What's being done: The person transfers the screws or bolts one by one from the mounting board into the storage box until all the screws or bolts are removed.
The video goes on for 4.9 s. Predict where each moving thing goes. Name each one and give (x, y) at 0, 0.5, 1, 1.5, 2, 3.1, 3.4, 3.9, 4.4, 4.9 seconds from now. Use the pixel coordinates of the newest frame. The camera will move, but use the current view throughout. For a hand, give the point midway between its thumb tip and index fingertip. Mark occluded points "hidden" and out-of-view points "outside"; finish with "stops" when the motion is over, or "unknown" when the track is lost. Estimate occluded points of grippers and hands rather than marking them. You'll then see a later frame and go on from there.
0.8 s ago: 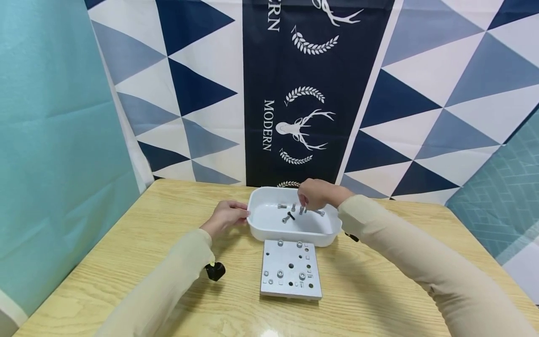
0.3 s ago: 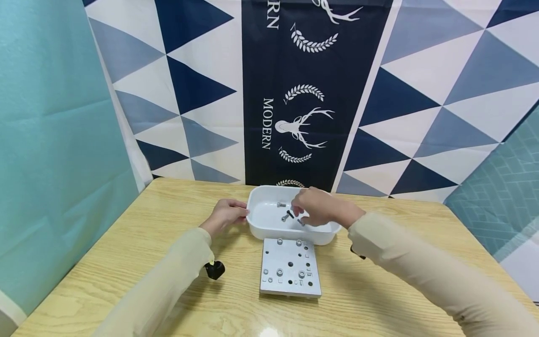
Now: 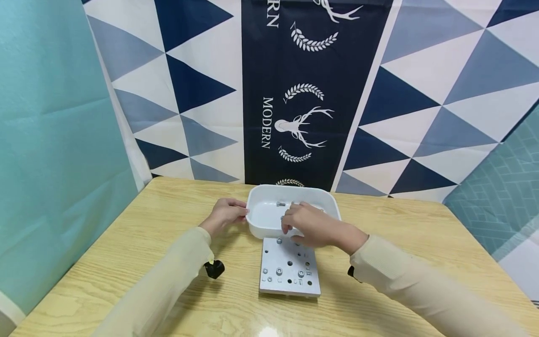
small silver bolt: (264, 271) (264, 271) hidden hidden hidden (270, 261) (276, 249) (287, 227) (295, 219) (305, 216)
right hand: (297, 237) (279, 263) (275, 270) (273, 270) (272, 269) (278, 259) (285, 246) (295, 224) (304, 216) (314, 213)

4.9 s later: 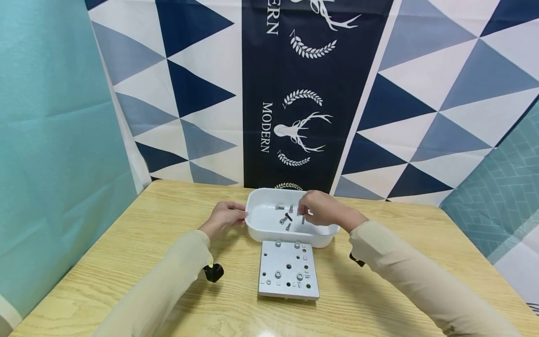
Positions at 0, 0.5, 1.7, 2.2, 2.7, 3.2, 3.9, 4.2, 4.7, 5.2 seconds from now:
small silver bolt: (269, 282) (269, 282) (269, 282) (269, 282) hidden hidden (268, 276) (271, 267) (281, 244) (295, 223)
right hand: (312, 216) (316, 214) (291, 253) (280, 278) (276, 285) (275, 285) (276, 276) (279, 268) (292, 241) (304, 219)

